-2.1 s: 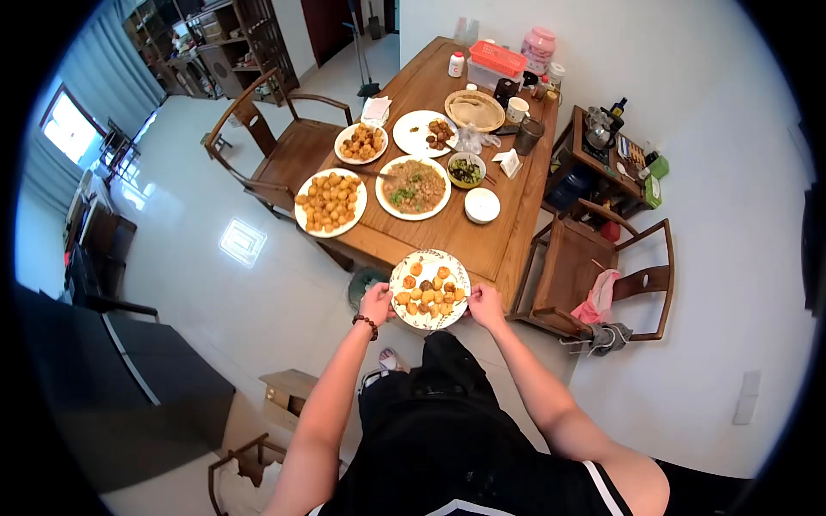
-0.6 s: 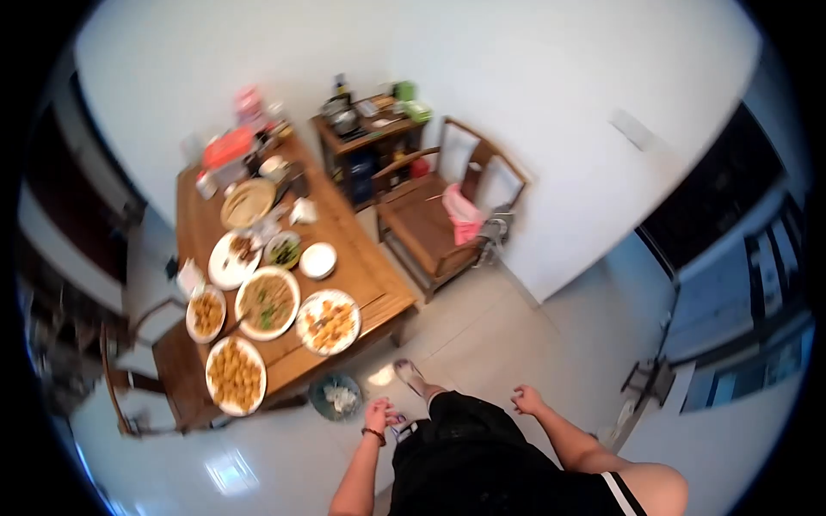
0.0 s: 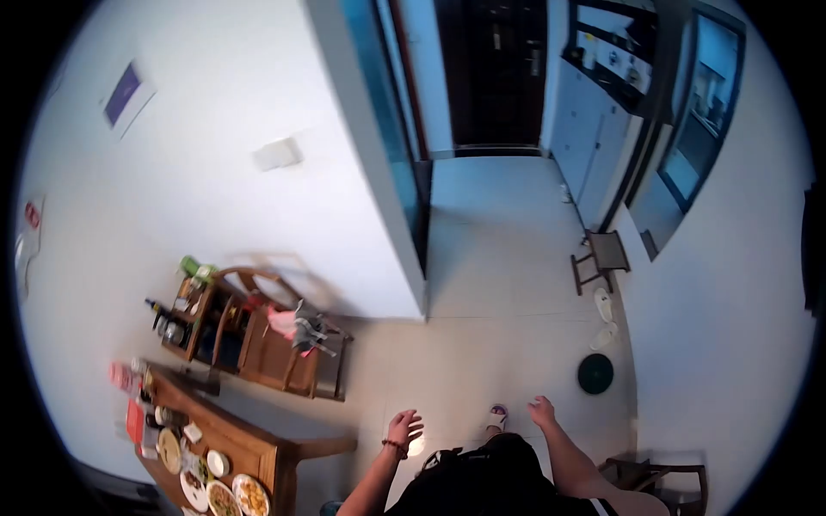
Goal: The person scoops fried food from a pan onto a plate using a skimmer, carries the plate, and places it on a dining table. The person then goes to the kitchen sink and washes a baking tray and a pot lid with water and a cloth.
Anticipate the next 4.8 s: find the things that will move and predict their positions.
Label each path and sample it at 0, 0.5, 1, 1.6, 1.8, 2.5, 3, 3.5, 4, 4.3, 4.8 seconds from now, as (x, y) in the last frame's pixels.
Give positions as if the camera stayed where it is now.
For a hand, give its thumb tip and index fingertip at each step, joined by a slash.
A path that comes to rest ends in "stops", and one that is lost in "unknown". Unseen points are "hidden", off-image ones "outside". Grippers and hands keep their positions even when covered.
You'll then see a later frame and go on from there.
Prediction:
left hand: (411, 412)/(415, 412) (468, 265)/(471, 267) (490, 148)/(493, 153) (457, 116)/(459, 121) (450, 106)/(451, 111) (408, 87)/(409, 90) (365, 88)/(367, 90) (331, 99)/(332, 101) (303, 107)/(304, 109) (293, 105)/(294, 106) (288, 107)/(289, 108)
right hand: (525, 408)/(534, 400) (549, 271)/(552, 262) (597, 273)/(601, 275) (487, 106)/(484, 106) (483, 102)/(482, 103) (433, 90)/(432, 92) (384, 82)/(382, 84) (357, 94)/(357, 97) (315, 94)/(314, 96) (306, 94)/(305, 95) (289, 106)/(286, 107)

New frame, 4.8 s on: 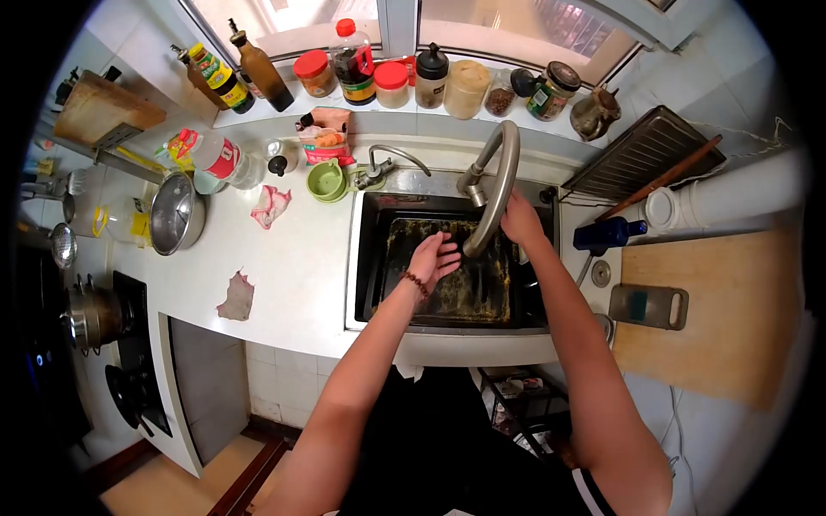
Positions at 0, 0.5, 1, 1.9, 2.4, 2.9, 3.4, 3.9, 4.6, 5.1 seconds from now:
pink and white dishcloth: (270, 206) (270, 206) (270, 206) (270, 206) (278, 202) (403, 247) (394, 296) (429, 251) (435, 265) (456, 221)
left hand: (439, 234)/(449, 236) (462, 248)/(464, 249) (452, 266)/(450, 259) (300, 210)/(291, 202) (278, 222)/(270, 212) (376, 283)/(368, 267) (372, 269)/(374, 274) (398, 257)/(397, 253) (433, 259)/(435, 260) (393, 276)/(387, 259)
right hand: (502, 209)/(503, 191) (461, 251)/(453, 251) (456, 244)/(442, 250) (452, 258)/(453, 256) (444, 271)/(447, 268) (411, 254)/(407, 241) (411, 312)/(403, 308) (438, 244)/(434, 239) (512, 183)/(504, 183) (457, 228)/(452, 219)

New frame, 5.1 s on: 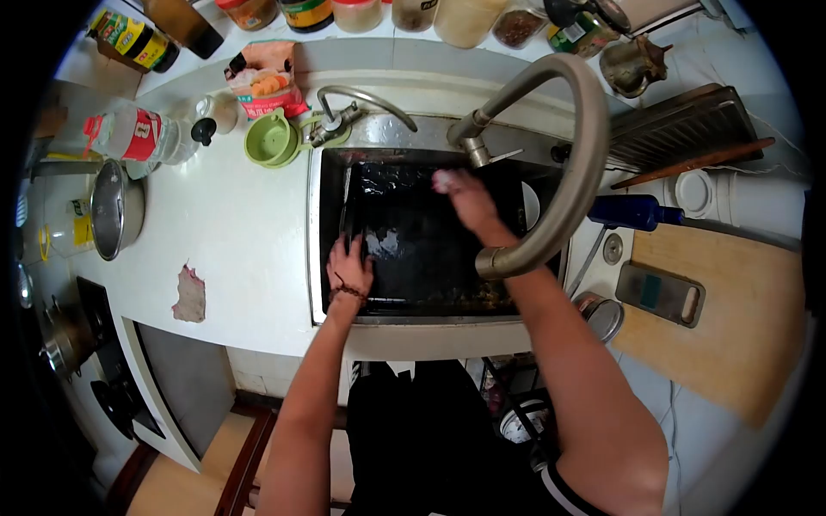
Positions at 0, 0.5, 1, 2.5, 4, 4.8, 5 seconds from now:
pink and white dishcloth: (445, 182) (468, 284) (519, 208) (456, 191) (468, 207) (414, 240) (417, 241)
left hand: (367, 256)/(358, 234) (354, 262)/(347, 233) (354, 261)/(348, 232) (319, 261)/(343, 265) unknown
right hand: (447, 191)/(441, 179) (483, 308)/(465, 289) (526, 229)/(512, 206) (462, 211)/(450, 192) (483, 205)/(495, 181) (420, 229)/(415, 233) (427, 221)/(420, 227)

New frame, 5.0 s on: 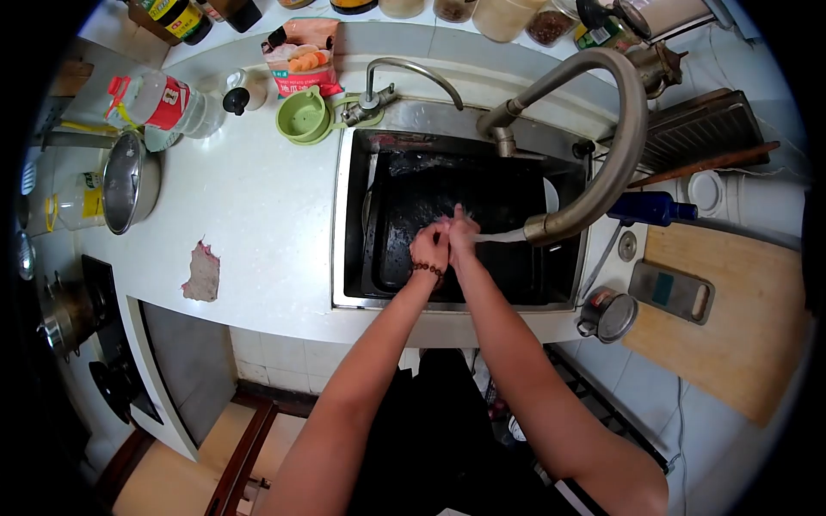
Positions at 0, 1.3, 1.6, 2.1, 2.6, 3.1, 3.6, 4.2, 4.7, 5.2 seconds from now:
pink and white dishcloth: (444, 226) (453, 226) (447, 223) (437, 237) (431, 212) (423, 182) (424, 178) (402, 267) (521, 210) (372, 263)
left hand: (443, 229)/(441, 227) (443, 211)/(451, 217) (445, 210)/(447, 221) (436, 229)/(441, 228) (392, 240)/(387, 226) (375, 253)/(362, 235) (378, 254)/(364, 236) (370, 246)/(364, 235) (372, 248)/(363, 235) (347, 237)/(365, 246)
right hand: (452, 208)/(446, 213) (461, 203)/(462, 207) (452, 206)/(454, 219) (546, 137)/(518, 144) (448, 220)/(436, 197) (427, 194)/(426, 183) (423, 180)/(419, 164) (421, 282)/(411, 273) (526, 229)/(517, 214) (376, 279)/(367, 278)

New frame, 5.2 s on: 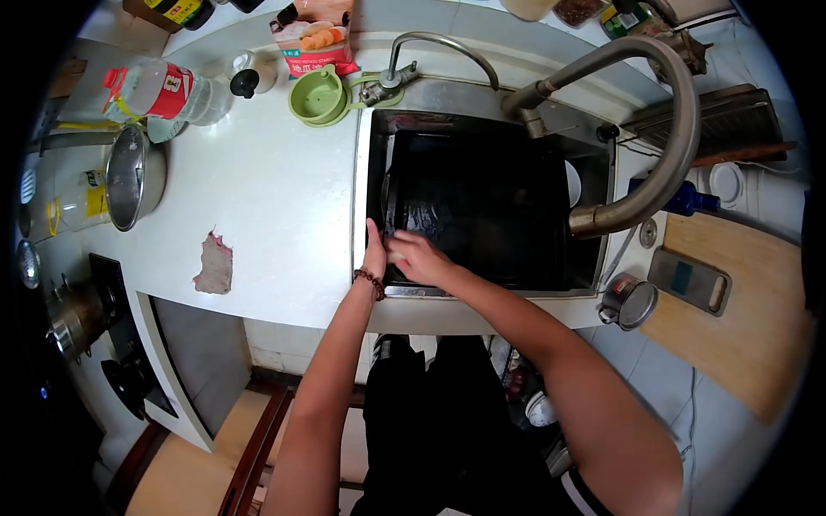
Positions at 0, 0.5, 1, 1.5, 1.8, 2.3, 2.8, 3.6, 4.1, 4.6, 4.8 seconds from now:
black baking tray: (475, 210) (477, 211) (486, 215) (486, 215) (486, 215) (481, 211) (495, 215) (677, 296) (699, 336) (604, 329) (536, 296)
pink and white dishcloth: (394, 249) (505, 205) (451, 206) (462, 199) (429, 224) (297, 211) (289, 219) stops
left hand: (366, 222)/(384, 230) (388, 232)/(384, 232) (458, 233)/(459, 217) (462, 238)/(457, 225) (441, 211)/(460, 218) (308, 230)/(282, 202) (397, 238)/(380, 222) (538, 309)/(539, 284) (553, 317)/(560, 292) (477, 306)/(484, 297) (420, 306)/(421, 292)
right hand: (399, 266)/(389, 265) (503, 206)/(508, 194) (465, 190)/(455, 192) (473, 169)/(467, 190) (446, 224)/(442, 212) (564, 243)/(581, 236) (576, 251)/(576, 237) (739, 411)/(748, 393) unknown

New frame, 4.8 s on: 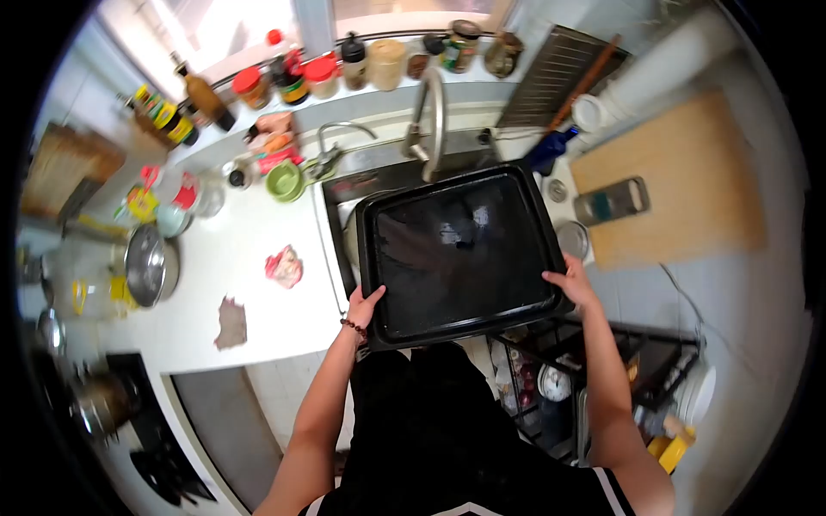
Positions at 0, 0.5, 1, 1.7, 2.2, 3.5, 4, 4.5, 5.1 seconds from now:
black baking tray: (462, 255) (386, 278) (388, 279) (391, 286) (390, 287) (376, 276) (358, 272) stops
pink and white dishcloth: (284, 267) (284, 267) (284, 267) (253, 260) (359, 286) (474, 255) (447, 156) (447, 154) (410, 224)
left hand: (382, 287)/(382, 282) (334, 326)/(327, 317) (332, 319)/(326, 312) (252, 268)/(246, 264) (317, 327)/(318, 325) (342, 334)/(335, 333) stops
right hand: (543, 276)/(543, 255) (463, 266)/(462, 256) (467, 289)/(470, 281) (471, 287)/(482, 288) (359, 288)/(359, 275) (481, 256)/(472, 245) (454, 155)/(446, 129) (451, 146)/(442, 130) (411, 208)/(408, 206)

